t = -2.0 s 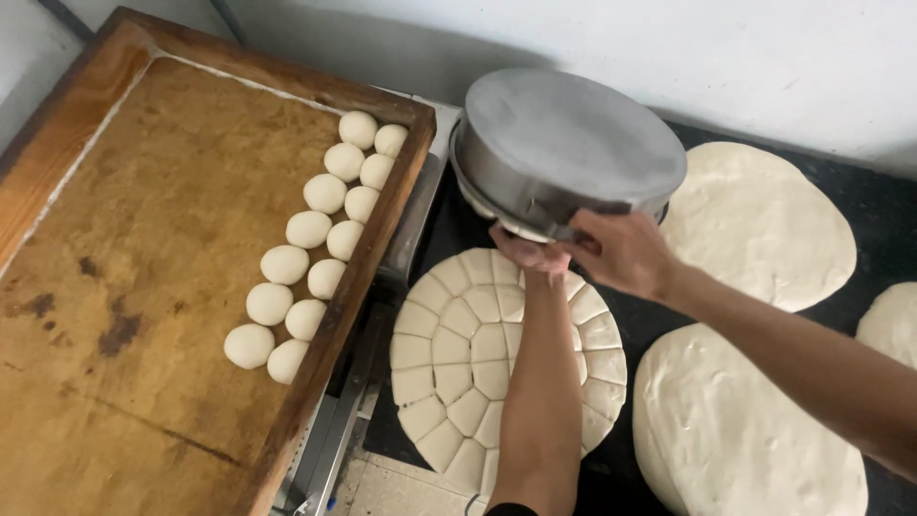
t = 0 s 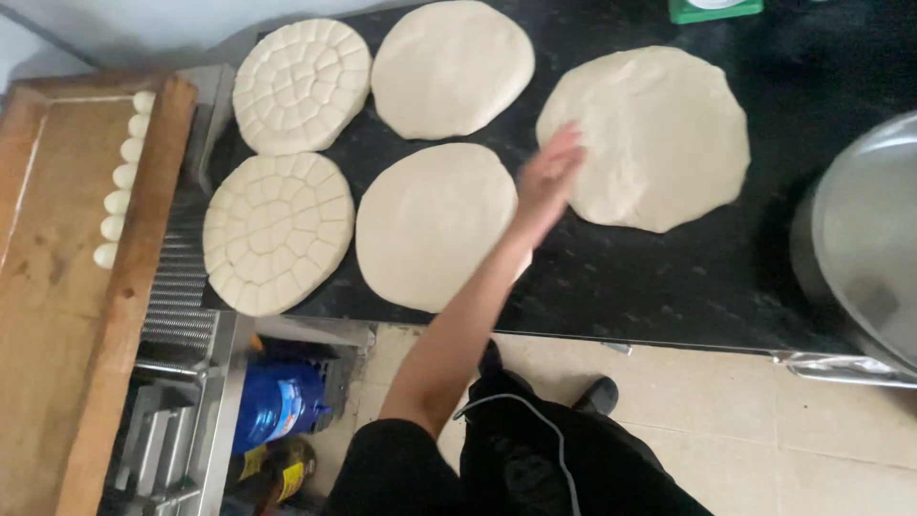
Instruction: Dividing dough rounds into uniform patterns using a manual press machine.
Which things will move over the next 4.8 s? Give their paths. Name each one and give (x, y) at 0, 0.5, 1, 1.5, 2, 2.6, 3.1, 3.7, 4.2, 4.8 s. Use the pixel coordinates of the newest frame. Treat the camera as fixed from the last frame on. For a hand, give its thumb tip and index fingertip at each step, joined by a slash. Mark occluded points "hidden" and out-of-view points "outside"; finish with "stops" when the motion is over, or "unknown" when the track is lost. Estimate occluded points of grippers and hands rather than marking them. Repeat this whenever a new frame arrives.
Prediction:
large dough round: (437, 225) (440, 234) (434, 232) (431, 245) (440, 292) outside outside outside outside outside
left hand: (581, 155)/(571, 127) (415, 171)/(408, 159) (392, 203)/(403, 186) (371, 236)/(402, 213) (373, 303)/(434, 273) outside (784, 235)/(859, 266) (916, 227)/(887, 175) (879, 208)/(863, 173) (860, 186)/(841, 152)

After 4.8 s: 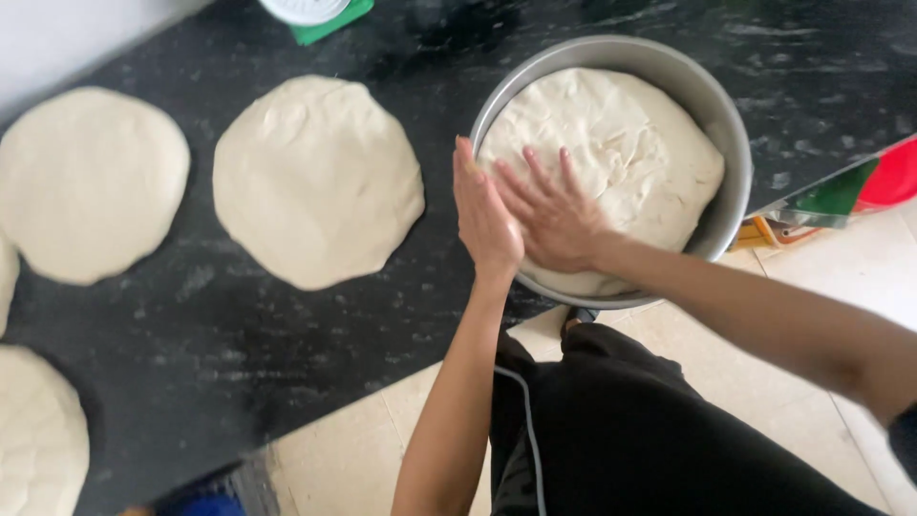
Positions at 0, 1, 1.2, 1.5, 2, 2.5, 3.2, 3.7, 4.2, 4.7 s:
round metal pan: (609, 172) (600, 189) (596, 198) (589, 202) (589, 202) (589, 202) (589, 202) (589, 202) (592, 210) (593, 209)
large dough round: (602, 175) (598, 191) (601, 192) (585, 203) (586, 202) (584, 205) (584, 199) (588, 208) (594, 209) (586, 211)
left hand: (482, 176)/(467, 140) (522, 153)/(474, 120) (609, 232)/(572, 180) (615, 151)/(615, 97) (597, 144)/(611, 100) (600, 156)/(622, 108) (604, 179)/(616, 133) (570, 89)/(582, 53) (552, 196)/(501, 154) (592, 156)/(606, 113)
right hand: (503, 237)/(490, 176) (725, 112)/(722, 100) (647, 66)/(642, 42) (633, 140)/(649, 127) (608, 133)/(647, 123) (597, 159)/(639, 112) (626, 169)/(642, 130) (728, 181)/(752, 141) (672, 98)/(661, 82) (592, 161)/(615, 105)

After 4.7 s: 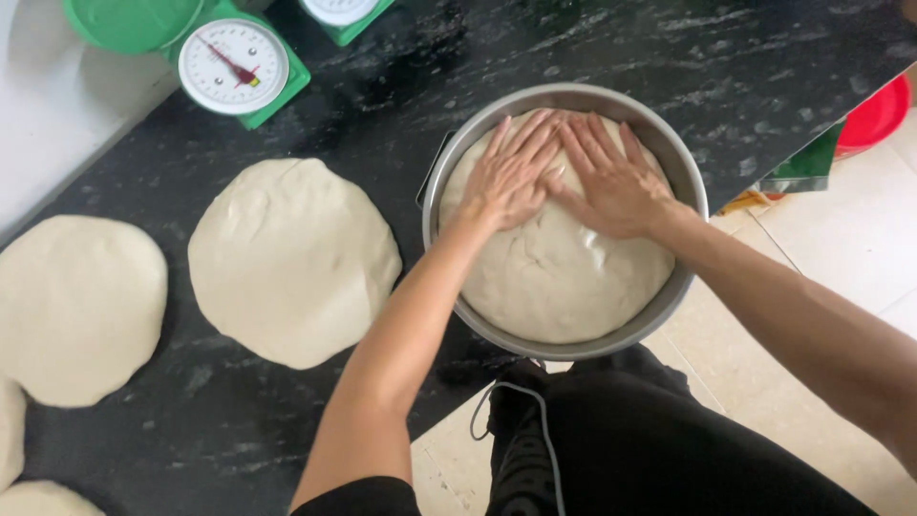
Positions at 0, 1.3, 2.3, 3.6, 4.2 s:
round metal pan: (565, 222) (565, 222) (720, 154) outside outside
large dough round: (559, 229) (565, 236) (748, 165) outside hidden
left hand: (554, 172)/(559, 126) (403, 336)/(398, 294) (744, 273)/(700, 262) outside (848, 1)/outside
right hand: (552, 183)/(564, 121) (459, 242)/(425, 211) (868, 134)/(834, 138) outside (878, 17)/(860, 17)

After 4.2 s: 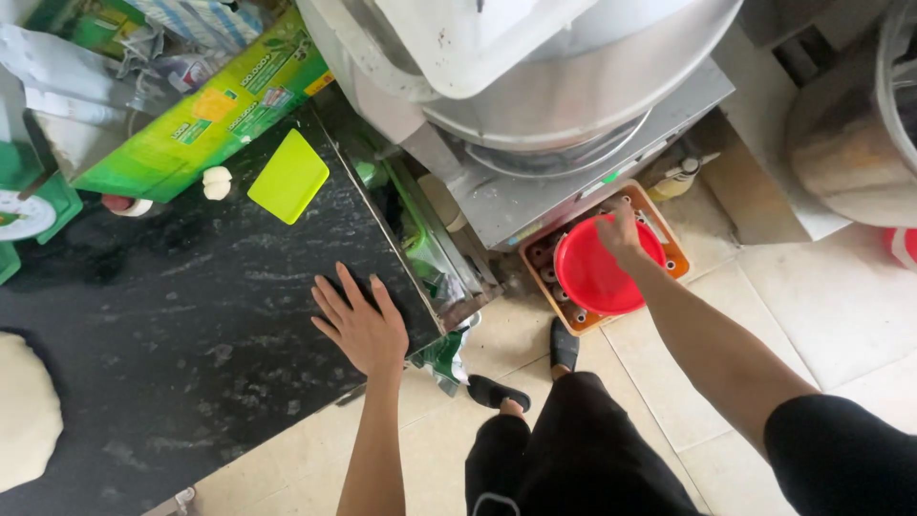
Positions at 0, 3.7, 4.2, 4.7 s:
right hand: (602, 208)/(602, 198) (677, 329)/(675, 311) outside outside

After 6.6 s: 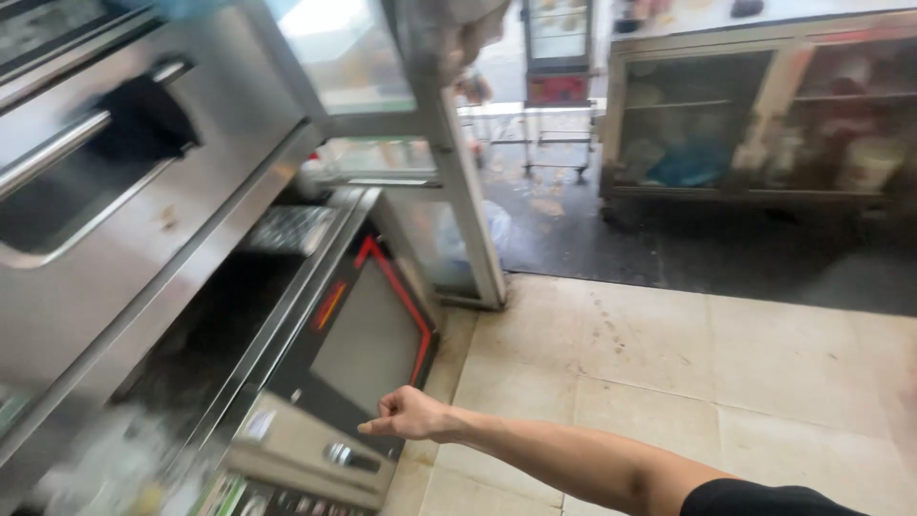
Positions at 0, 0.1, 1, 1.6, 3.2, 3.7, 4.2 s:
right hand: (366, 429)/(399, 431) (316, 514)/(349, 510) outside outside unknown

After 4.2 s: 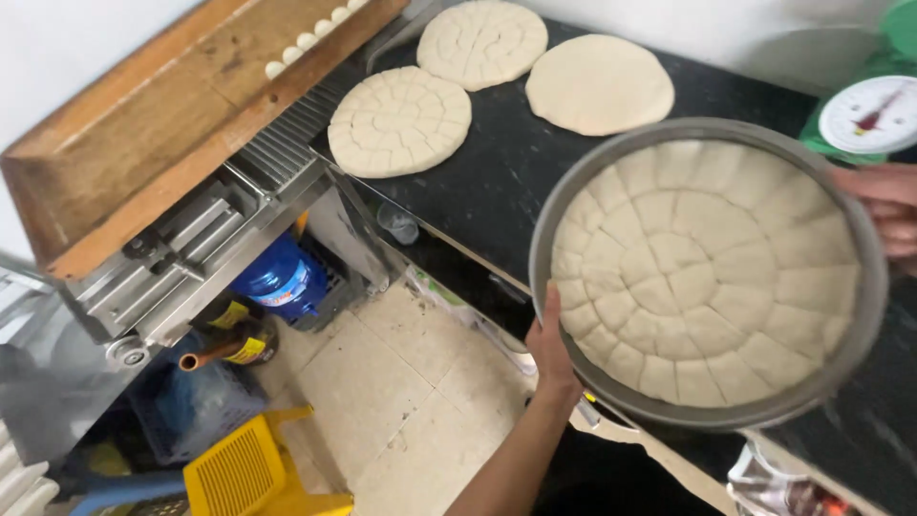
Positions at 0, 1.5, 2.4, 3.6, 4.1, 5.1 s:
round metal pan: (708, 272) outside outside hidden hidden hidden
large dough round: (705, 272) hidden (888, 345) (888, 345) hidden hidden
smooth dough round: (599, 85) (599, 85) (599, 85) (599, 85) (613, 108) (601, 93)
left hand: (554, 291)/(575, 287) (880, 279)/outside (834, 303)/(828, 297) (566, 68)/(563, 69) (599, 51)/(592, 49) (568, 60)/(591, 68)
right hand: (806, 166)/(789, 187) (857, 292)/(870, 300) outside unknown

